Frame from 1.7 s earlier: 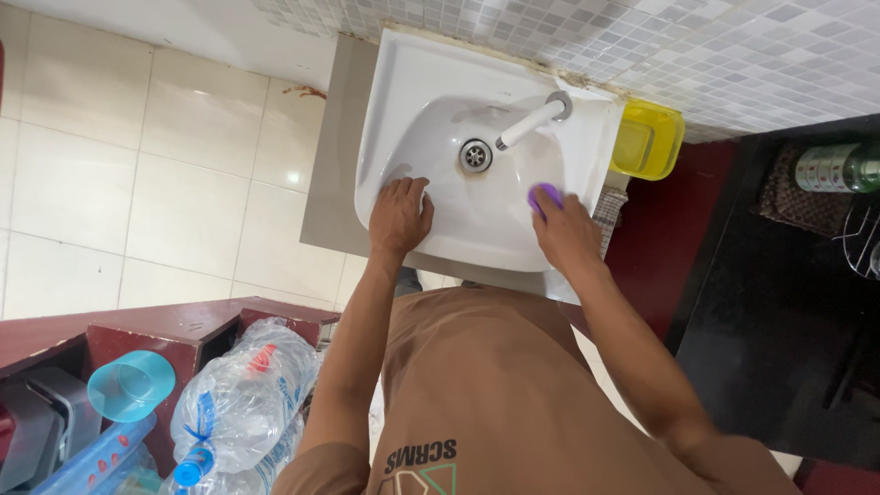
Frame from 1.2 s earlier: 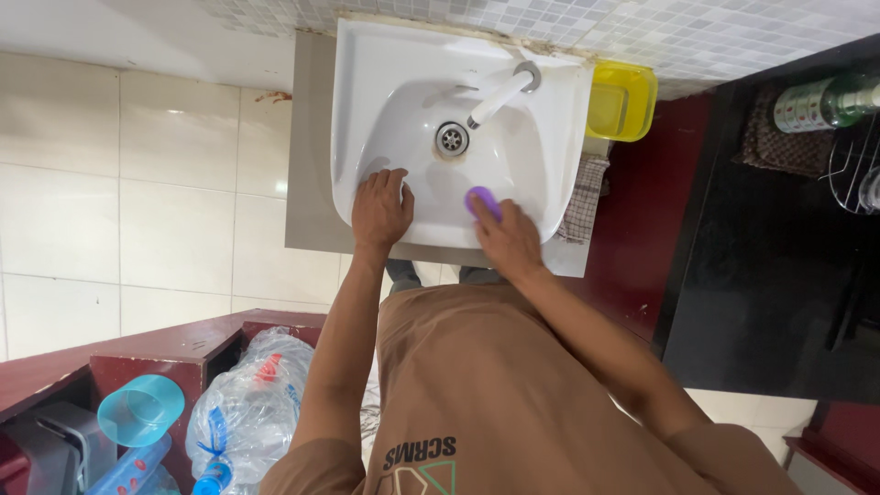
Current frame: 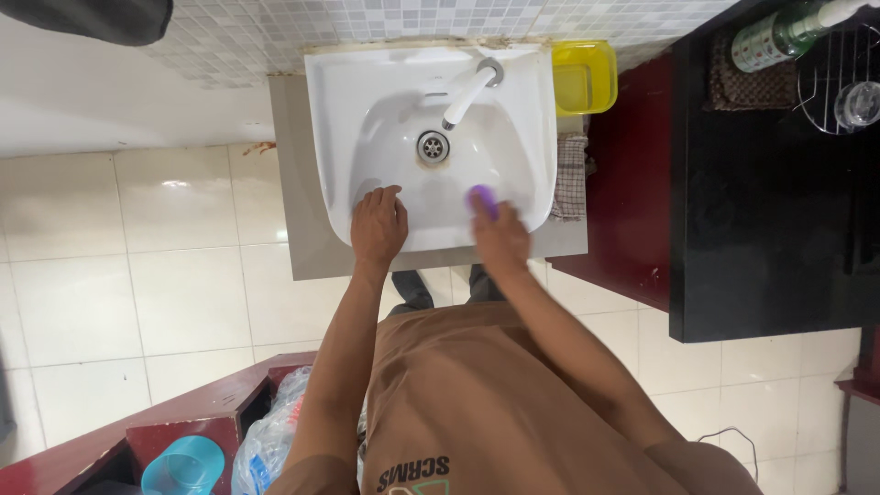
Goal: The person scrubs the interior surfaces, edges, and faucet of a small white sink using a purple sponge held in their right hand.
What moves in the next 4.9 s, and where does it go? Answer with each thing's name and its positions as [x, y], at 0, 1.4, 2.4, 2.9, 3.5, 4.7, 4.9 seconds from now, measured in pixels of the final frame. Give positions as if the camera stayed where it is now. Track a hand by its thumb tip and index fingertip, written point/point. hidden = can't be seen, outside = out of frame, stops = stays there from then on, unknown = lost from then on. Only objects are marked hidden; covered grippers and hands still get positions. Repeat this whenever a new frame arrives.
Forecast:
purple scrubbing sponge: [483, 202] [500, 210] [414, 217] [485, 202] [501, 204] [393, 205] [425, 205]
left hand: [396, 203]/[398, 191] [508, 229]/[503, 198] [426, 231]/[418, 205] [490, 217]/[488, 194] [502, 225]/[497, 193] [405, 218]/[404, 196] [429, 218]/[430, 199]
right hand: [477, 222]/[475, 196] [540, 189]/[520, 165] [535, 186]/[527, 161] [532, 187]/[526, 158] [531, 188]/[526, 159] [530, 191]/[522, 165] [529, 192]/[521, 166]

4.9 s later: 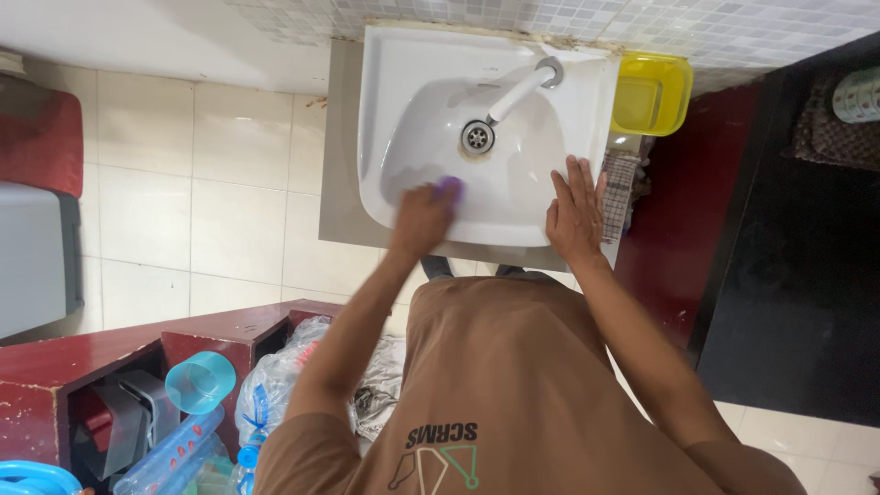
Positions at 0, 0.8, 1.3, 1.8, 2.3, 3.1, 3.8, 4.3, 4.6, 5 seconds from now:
purple scrubbing sponge: [448, 191] [498, 203] [444, 171] [463, 161] [497, 209] [404, 188] [421, 199] [385, 188] [448, 207] [477, 199]
left hand: [449, 204]/[454, 186] [497, 223]/[502, 200] [450, 192]/[452, 166] [460, 171]/[466, 156] [492, 224]/[499, 194] [409, 200]/[397, 198] [423, 217]/[428, 192] [387, 207]/[391, 182] [439, 219]/[449, 197] [477, 207]/[482, 199]
right hand: [557, 201]/[555, 172] [539, 216]/[532, 195] [529, 224]/[520, 206] [529, 225]/[521, 208] [543, 213]/[528, 194] [534, 216]/[521, 202] [525, 224]/[519, 212] [531, 222]/[523, 209] [529, 219]/[521, 209] [523, 222]/[517, 215]

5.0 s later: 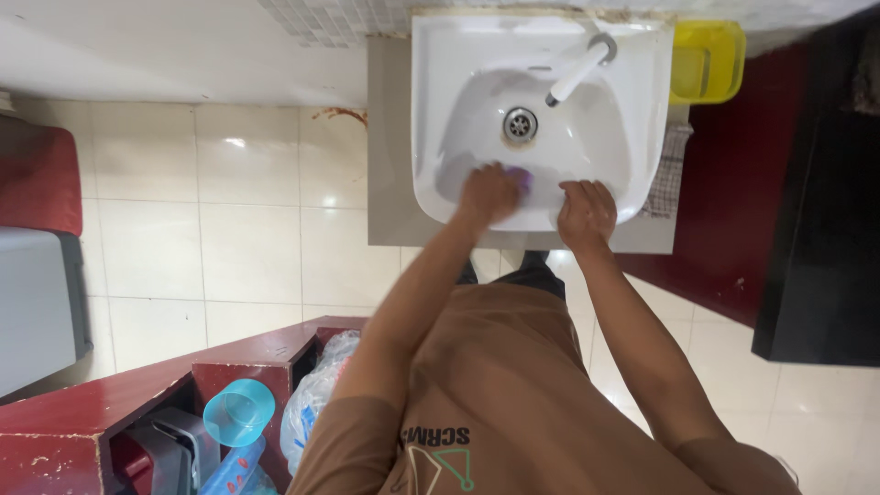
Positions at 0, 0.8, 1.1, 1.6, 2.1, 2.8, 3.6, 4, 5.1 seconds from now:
purple scrubbing sponge: [516, 180] [482, 178] [534, 177] [480, 179] [460, 159] [534, 178] [424, 177] [425, 171] [417, 143]
left hand: [517, 187]/[521, 180] [485, 192]/[489, 174] [531, 190]/[535, 173] [485, 195]/[488, 174] [468, 171]/[469, 161] [533, 190]/[536, 174] [441, 194]/[432, 168] [424, 197]/[429, 162] [418, 166]/[417, 131]

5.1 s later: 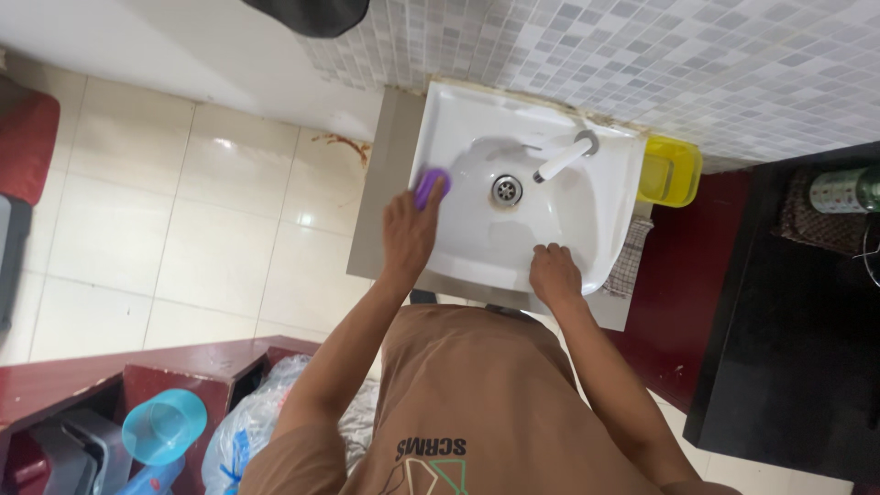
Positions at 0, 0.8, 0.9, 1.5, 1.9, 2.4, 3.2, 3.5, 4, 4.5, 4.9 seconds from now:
purple scrubbing sponge: [432, 187] [433, 146] [442, 130] [456, 101] [441, 108] [477, 117] [516, 120] [451, 119] [510, 139] [472, 105] [447, 103]
left hand: [427, 207]/[435, 178] [434, 164]/[435, 133] [445, 146]/[445, 114] [459, 122]/[459, 88] [447, 129]/[446, 95] [469, 137]/[475, 101] [507, 145]/[523, 107] [449, 140]/[452, 102] [498, 160]/[512, 126] [473, 124]/[474, 89] [452, 123]/[452, 87]

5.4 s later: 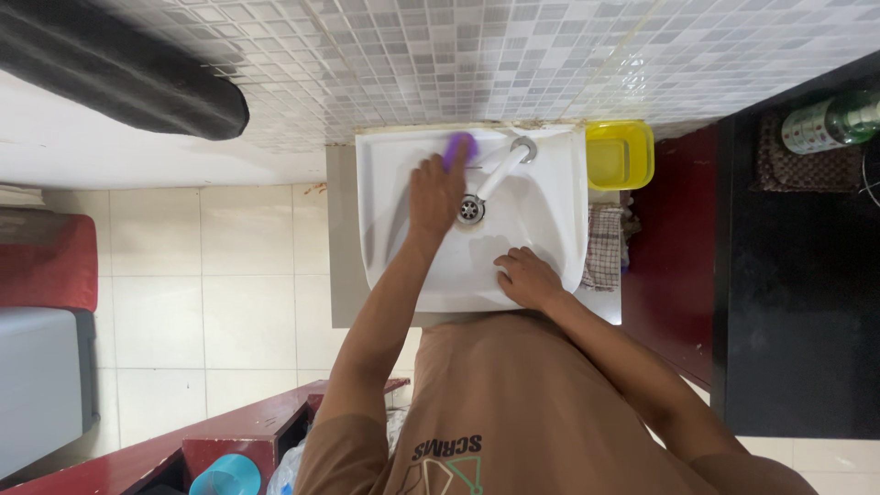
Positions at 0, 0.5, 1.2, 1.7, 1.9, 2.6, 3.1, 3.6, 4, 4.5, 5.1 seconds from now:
purple scrubbing sponge: [459, 150] [487, 162] [493, 148] [464, 147] [390, 155] [390, 216] [484, 248] [416, 246] [474, 247] [503, 247] [431, 216]
white swivel faucet spout: [502, 170] [502, 170] [515, 182] stops
left hand: [452, 172]/[460, 139] [475, 182]/[487, 148] [488, 174]/[493, 134] [457, 171]/[471, 134] [397, 180]/[391, 140] [394, 234]/[386, 203] [488, 256]/[485, 248] [425, 258]/[419, 248] [480, 250]/[476, 250] [506, 257]/[501, 251] [438, 233]/[433, 212]
right hand: [502, 276]/[499, 265] [502, 277]/[500, 266] [500, 221]/[510, 224] [526, 231]/[521, 222] [525, 233]/[521, 223] [513, 274]/[512, 261] [518, 270]/[519, 265] [520, 271]/[519, 269] [521, 273]/[520, 271] [524, 285]/[522, 280] [526, 283]/[522, 278]

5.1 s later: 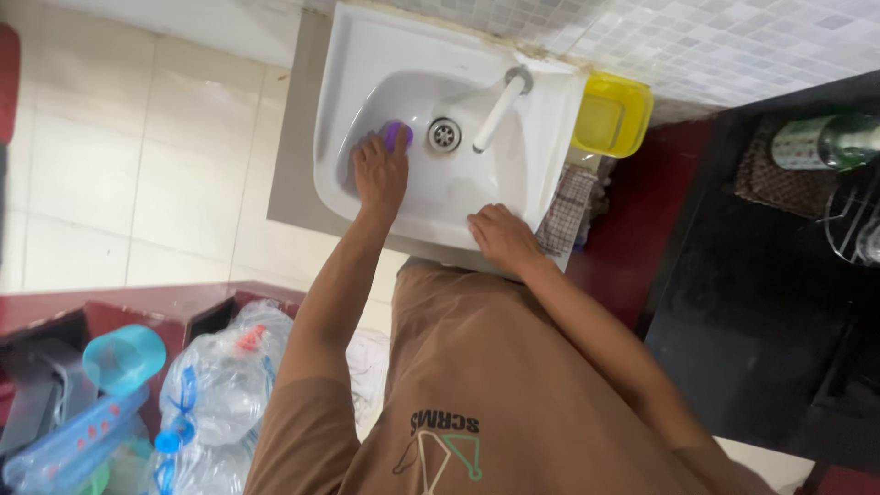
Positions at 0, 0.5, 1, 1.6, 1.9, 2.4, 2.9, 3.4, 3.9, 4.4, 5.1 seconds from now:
purple scrubbing sponge: [395, 136] [395, 140] [460, 145] [422, 188] [386, 174] [439, 192] [389, 197] [370, 167] [376, 149] [390, 159] [412, 158]
left hand: [398, 158]/[398, 133] [405, 161]/[397, 126] [461, 163]/[467, 136] [424, 199]/[424, 187] [396, 189]/[390, 171] [435, 211]/[441, 192] [390, 215]/[394, 188] [377, 189]/[370, 155] [383, 170]/[375, 134] [389, 173]/[389, 152] [411, 173]/[413, 149]
right hand: [473, 232]/[471, 227] [469, 221]/[470, 215] [472, 213]/[471, 208] [476, 214]/[471, 206] stops

